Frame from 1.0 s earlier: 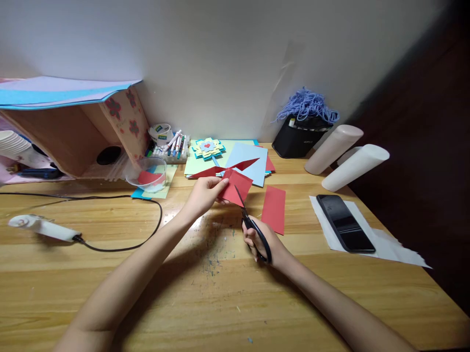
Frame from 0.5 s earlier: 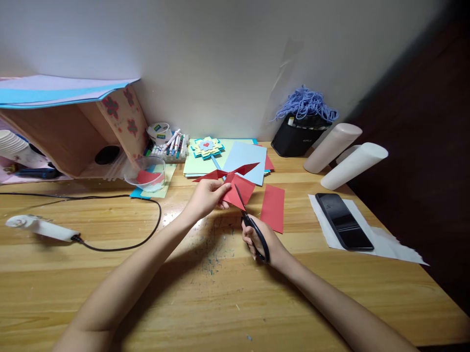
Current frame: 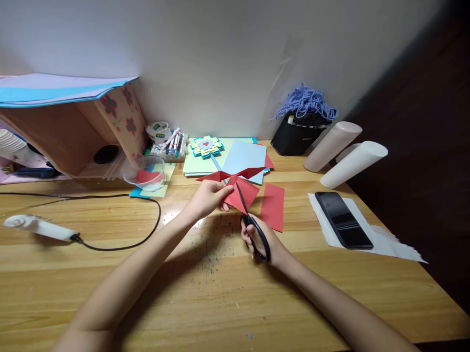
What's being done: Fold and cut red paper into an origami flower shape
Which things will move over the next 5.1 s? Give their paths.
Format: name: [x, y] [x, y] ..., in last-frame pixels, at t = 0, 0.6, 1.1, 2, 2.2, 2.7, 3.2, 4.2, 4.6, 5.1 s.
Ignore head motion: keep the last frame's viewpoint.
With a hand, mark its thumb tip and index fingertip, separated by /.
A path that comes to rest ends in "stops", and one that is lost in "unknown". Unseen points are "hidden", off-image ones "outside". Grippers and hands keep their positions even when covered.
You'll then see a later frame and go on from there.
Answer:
folded red origami paper: [239, 188] [236, 190] [238, 191] [237, 193] [237, 191] [228, 176] [250, 198] [255, 205] stops
black scissors: [250, 222] [250, 222] [252, 224] [252, 225] [251, 225] [286, 193] [294, 197] stops
left hand: [240, 188]/[230, 201] [235, 179]/[234, 183] [238, 183]/[236, 185] [238, 185]/[236, 184] [235, 181]/[234, 180] [227, 173]/[220, 166] [245, 198]/[241, 192] [252, 197]/[249, 200] [252, 200]/[246, 201] [252, 205]/[248, 202]
right hand: [244, 224]/[242, 230] [244, 227]/[242, 232] [243, 226]/[243, 230] [242, 226]/[246, 231] [246, 231]/[242, 233] [281, 196]/[288, 200] [258, 218]/[254, 198] [261, 211]/[264, 211] [260, 212]/[262, 210] [263, 207]/[263, 204]

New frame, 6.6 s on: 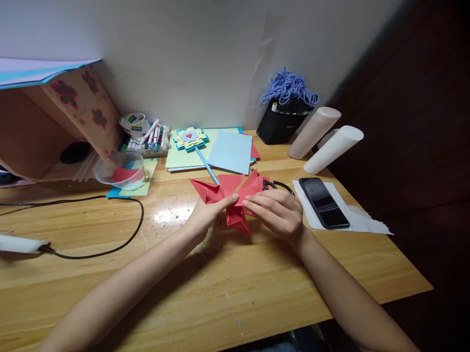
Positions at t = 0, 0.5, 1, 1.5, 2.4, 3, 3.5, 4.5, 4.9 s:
left hand: [238, 195]/[237, 188] [237, 195]/[232, 185] [238, 198]/[232, 188] [238, 200]/[232, 191] [233, 193]/[228, 186] [234, 194]/[230, 188] [241, 200]/[237, 189] [238, 199]/[234, 191] [237, 196]/[233, 191]
right hand: [251, 210]/[243, 205] [249, 190]/[255, 197] [251, 188]/[256, 192] [256, 185]/[256, 189] [258, 191]/[252, 176] [246, 196]/[248, 198] [247, 194]/[253, 199] [242, 198]/[249, 187] [245, 196]/[249, 195]

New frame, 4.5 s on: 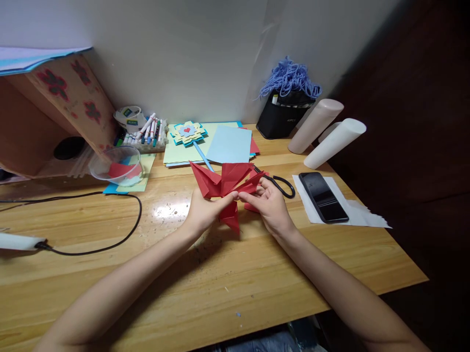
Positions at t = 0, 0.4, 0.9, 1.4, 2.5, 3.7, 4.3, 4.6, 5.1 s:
left hand: [237, 194]/[233, 186] [236, 191]/[232, 186] [238, 196]/[236, 191] [236, 192]/[238, 198] [231, 191]/[234, 196] [234, 193]/[229, 202] [234, 195]/[228, 205] [237, 200]/[229, 206] [233, 200]/[218, 207]
right hand: [241, 193]/[248, 182] [244, 191]/[248, 190] [247, 189]/[248, 190] [249, 195]/[242, 188] [249, 201]/[235, 193] [245, 193]/[238, 198] [236, 201]/[238, 206] [236, 204]/[237, 209] [239, 206]/[232, 206]

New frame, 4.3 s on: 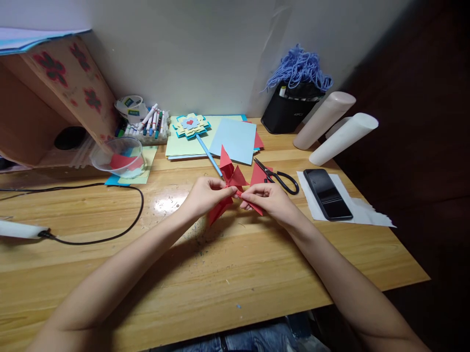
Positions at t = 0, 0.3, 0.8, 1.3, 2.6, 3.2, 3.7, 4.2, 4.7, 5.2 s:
left hand: [238, 190]/[231, 199] [240, 194]/[233, 201] [237, 195]/[221, 201] [233, 187]/[228, 194] [235, 193]/[235, 200] [231, 188]/[234, 194] [232, 184]/[233, 193] [233, 195]/[235, 198] stops
right hand: [240, 195]/[241, 200] [239, 198]/[240, 204] [243, 200]/[235, 201] [244, 196]/[252, 206] [244, 188]/[239, 189] [247, 192]/[236, 185] [248, 198]/[233, 190] [242, 193]/[240, 191] [243, 196]/[241, 197] [246, 194]/[245, 196]

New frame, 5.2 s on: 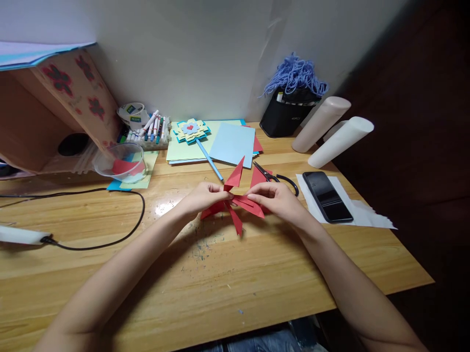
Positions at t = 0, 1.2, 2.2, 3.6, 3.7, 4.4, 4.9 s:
left hand: [235, 196]/[233, 204] [240, 194]/[239, 196] [242, 195]/[234, 199] [242, 199]/[243, 195] [241, 198]/[242, 196] [241, 200]/[238, 201] [238, 194]/[234, 197]
right hand: [246, 197]/[245, 199] [246, 191]/[246, 191] [251, 186]/[258, 187] [250, 190]/[247, 189] [250, 189]/[246, 189] [248, 195]/[243, 191] [257, 187]/[245, 180]

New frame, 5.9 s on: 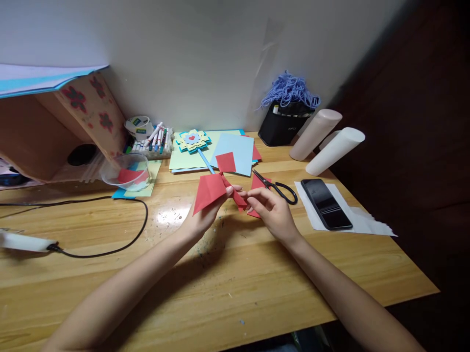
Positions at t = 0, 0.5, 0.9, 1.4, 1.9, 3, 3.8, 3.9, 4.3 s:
folded red origami paper: [220, 184] [225, 186] [221, 189] [220, 188] [224, 187] [232, 193] [231, 192] stops
left hand: [233, 189]/[239, 186] [239, 198]/[242, 195] [234, 197]/[234, 196] [234, 197]/[228, 198] [236, 193]/[238, 192] [243, 207]/[242, 203] [241, 203]/[239, 206] [240, 202]/[239, 205] [236, 193]/[236, 202]
right hand: [248, 200]/[245, 199] [246, 197]/[239, 203] [245, 200]/[240, 204] [243, 204]/[242, 207] [239, 205]/[240, 212] [241, 205]/[243, 195] [248, 205]/[236, 199] [248, 205]/[235, 198] [248, 210]/[232, 202]

